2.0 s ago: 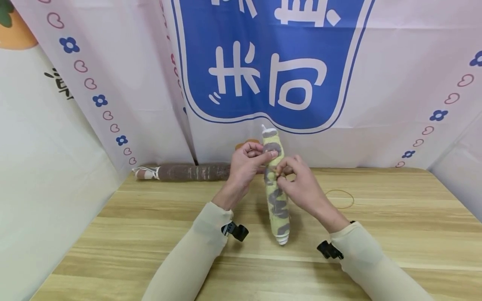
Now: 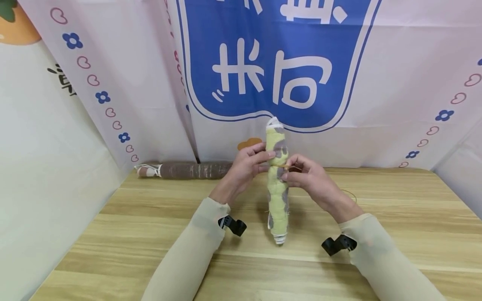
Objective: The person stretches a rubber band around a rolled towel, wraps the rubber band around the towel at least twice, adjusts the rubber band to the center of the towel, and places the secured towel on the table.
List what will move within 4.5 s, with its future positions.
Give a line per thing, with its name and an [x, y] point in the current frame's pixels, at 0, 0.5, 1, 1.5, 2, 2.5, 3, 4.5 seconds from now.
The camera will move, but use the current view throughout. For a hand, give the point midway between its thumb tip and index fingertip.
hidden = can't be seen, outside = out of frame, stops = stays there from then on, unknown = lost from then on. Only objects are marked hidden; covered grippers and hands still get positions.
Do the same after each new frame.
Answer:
rolled yellow and gray towel: [277, 182] [275, 184] [278, 183] [277, 182] [277, 184] [279, 181] [282, 179] [280, 172]

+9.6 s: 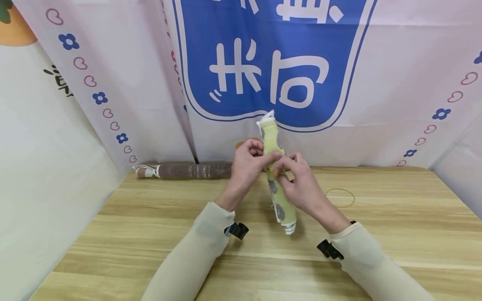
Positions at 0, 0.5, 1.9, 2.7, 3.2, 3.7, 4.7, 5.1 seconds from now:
rolled yellow and gray towel: [276, 174] [279, 175] [279, 174] [275, 168] [279, 164] [280, 165] [305, 150] [321, 150]
yellow rubber band: [273, 171] [280, 161] [275, 169] [274, 162] [277, 159] [278, 160] [303, 148] [317, 149]
left hand: [265, 152] [267, 147] [264, 153] [256, 148] [258, 146] [259, 148] [244, 147] [226, 151]
right hand: [270, 175] [278, 169] [271, 175] [272, 162] [273, 164] [271, 166] [299, 150] [312, 151]

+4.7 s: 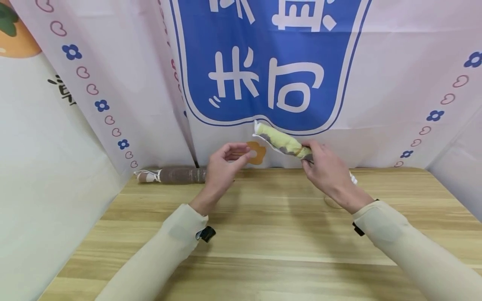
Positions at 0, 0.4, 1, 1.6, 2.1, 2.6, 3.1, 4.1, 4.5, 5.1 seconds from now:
rolled yellow and gray towel: [303, 153] [319, 153] [329, 155] [337, 162] [339, 166] [339, 171] stops
yellow rubber band: [300, 151] [314, 152] [323, 154] [333, 161] [336, 166] [336, 171] stops
left hand: [243, 151] [225, 155] [217, 166] [211, 171] [207, 173] stops
right hand: [297, 153] [310, 153] [320, 155] [328, 162] [331, 166] [331, 170] [331, 174] [332, 173] [332, 170] [329, 177]

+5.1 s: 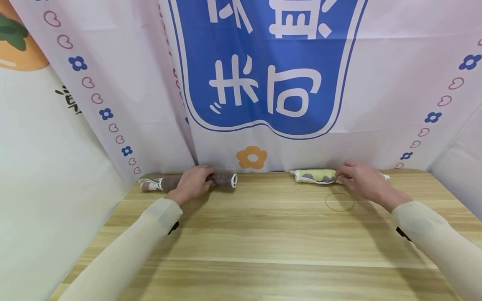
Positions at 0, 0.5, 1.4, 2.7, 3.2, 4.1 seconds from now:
rolled brown towel: [189, 182] [192, 183] [196, 187] [207, 188] [214, 186] [226, 186]
yellow rubber band: [340, 201] [340, 201] [339, 201] [336, 177] [322, 176] [299, 175]
left hand: [208, 181] [211, 182] [216, 186] [231, 183] [237, 181] [247, 177]
right hand: [330, 179] [336, 193] [340, 191] [332, 170] [315, 169] [291, 169]

